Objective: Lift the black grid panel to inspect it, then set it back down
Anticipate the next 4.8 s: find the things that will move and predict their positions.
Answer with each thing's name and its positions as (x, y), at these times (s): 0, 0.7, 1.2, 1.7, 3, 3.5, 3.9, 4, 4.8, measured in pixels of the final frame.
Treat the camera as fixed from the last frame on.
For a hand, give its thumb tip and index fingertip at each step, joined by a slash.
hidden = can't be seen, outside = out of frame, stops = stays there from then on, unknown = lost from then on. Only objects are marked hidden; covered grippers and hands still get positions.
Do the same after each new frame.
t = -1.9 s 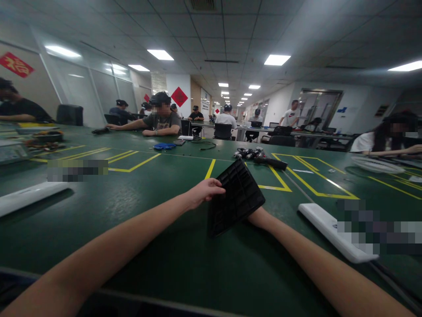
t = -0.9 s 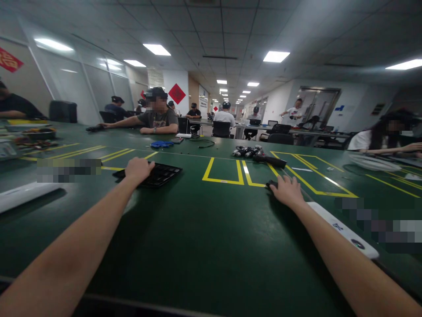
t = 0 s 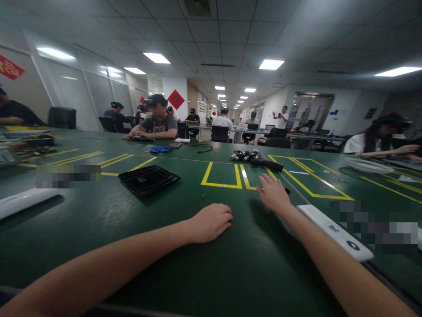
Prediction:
black grid panel: (149, 180) (149, 180) (153, 182) hidden (237, 203) stops
small black bracket: (284, 190) (273, 189) (272, 190) (255, 186) hidden hidden hidden hidden hidden
left hand: (230, 226)/(234, 223) (196, 179)/(195, 182) (151, 167)/(145, 174) unknown
right hand: (258, 187)/(259, 178) (269, 193)/(271, 187) (269, 194)/(270, 188) (256, 191)/(253, 182) (232, 201)/(223, 191) (233, 206)/(224, 197) (232, 205)/(224, 196) (233, 205)/(224, 196) (236, 205)/(227, 194)

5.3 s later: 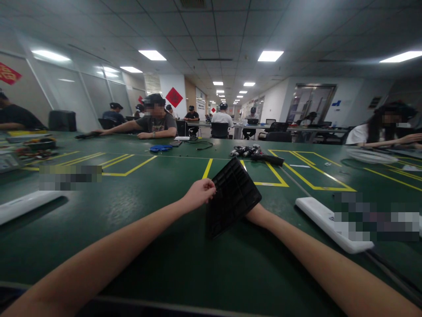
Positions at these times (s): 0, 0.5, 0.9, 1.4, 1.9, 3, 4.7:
black grid panel: (233, 195) (233, 195) (183, 165) (165, 172) (146, 178) (146, 178) (155, 177)
small black bracket: hidden hidden (264, 176) (273, 185) (278, 188) (277, 184) (268, 183)
left hand: (216, 190)/(215, 190) (223, 203)/(221, 192) (180, 169)/(171, 172) unknown
right hand: (230, 200)/(220, 190) (230, 199)/(221, 190) (264, 182)/(263, 168) (273, 185)/(274, 177) (224, 205)/(227, 192) (277, 188)/(283, 185) (269, 187)/(270, 183)

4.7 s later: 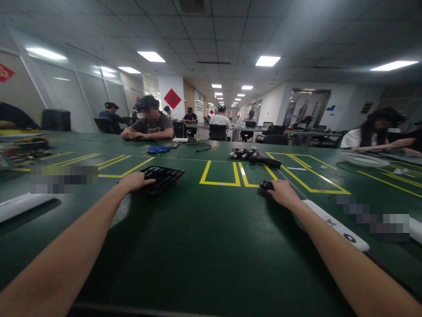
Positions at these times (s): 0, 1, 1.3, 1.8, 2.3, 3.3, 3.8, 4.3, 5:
black grid panel: (156, 180) (235, 202) (230, 202) (231, 202) (229, 203) (231, 203) (230, 202) (231, 203) (196, 172)
small black bracket: (268, 186) hidden hidden hidden hidden hidden hidden hidden (252, 184)
left hand: (158, 174)/(145, 180) (225, 204)/(221, 195) (202, 194)/(206, 189) (216, 196)/(212, 197) (219, 197)/(213, 199) (219, 197)/(213, 203) (216, 200)/(216, 199) (211, 189)/(208, 191) (188, 176)/(181, 175)
right hand: (269, 189)/(270, 186) (230, 204)/(220, 196) (228, 206)/(220, 196) (227, 205)/(217, 195) (224, 207)/(213, 197) (227, 205)/(217, 194) (227, 206)/(217, 194) (226, 206)/(215, 195) (252, 189)/(250, 177)

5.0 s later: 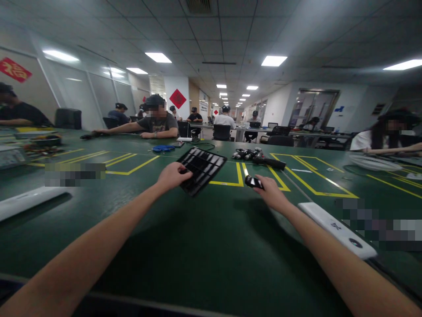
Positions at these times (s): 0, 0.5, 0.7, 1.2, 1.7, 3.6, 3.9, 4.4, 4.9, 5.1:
black grid panel: (200, 170) (152, 178) (149, 177) (149, 177) (149, 177) (177, 169) (225, 185) (234, 201) stops
small black bracket: (255, 182) (272, 189) (275, 190) (275, 190) (275, 190) (260, 186) (240, 191) hidden hidden hidden
left hand: (192, 174)/(185, 173) (159, 174)/(150, 178) (168, 170)/(171, 168) (206, 190)/(210, 187) (237, 230)/(240, 214) (176, 173)/(166, 179) (219, 186)/(216, 187) (224, 203)/(221, 195) (217, 194)/(215, 192) (215, 198)/(219, 198)
right hand: (255, 188)/(253, 177) (274, 191)/(277, 189) (265, 186)/(269, 179) unknown

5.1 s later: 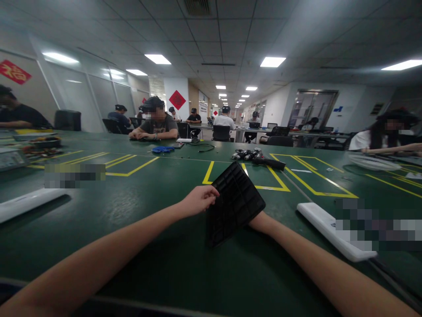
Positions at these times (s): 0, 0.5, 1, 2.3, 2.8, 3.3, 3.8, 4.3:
black grid panel: (235, 203) (234, 203) (235, 203) (234, 203) (234, 202) (184, 189) (146, 179) (146, 179)
small black bracket: hidden hidden hidden hidden hidden (276, 188) (284, 193) (284, 193)
left hand: (215, 200)/(218, 199) (217, 206)/(223, 202) (219, 199)/(219, 200) (215, 190)/(214, 191) (221, 201)/(217, 194) unknown

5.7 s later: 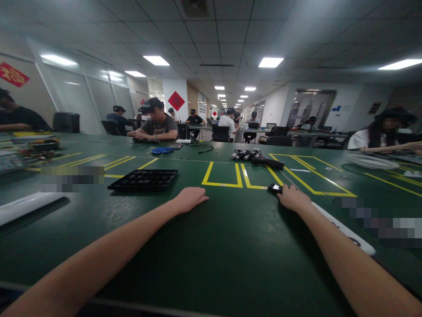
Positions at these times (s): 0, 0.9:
left hand: (208, 197)/(202, 200) (154, 178)/(143, 180)

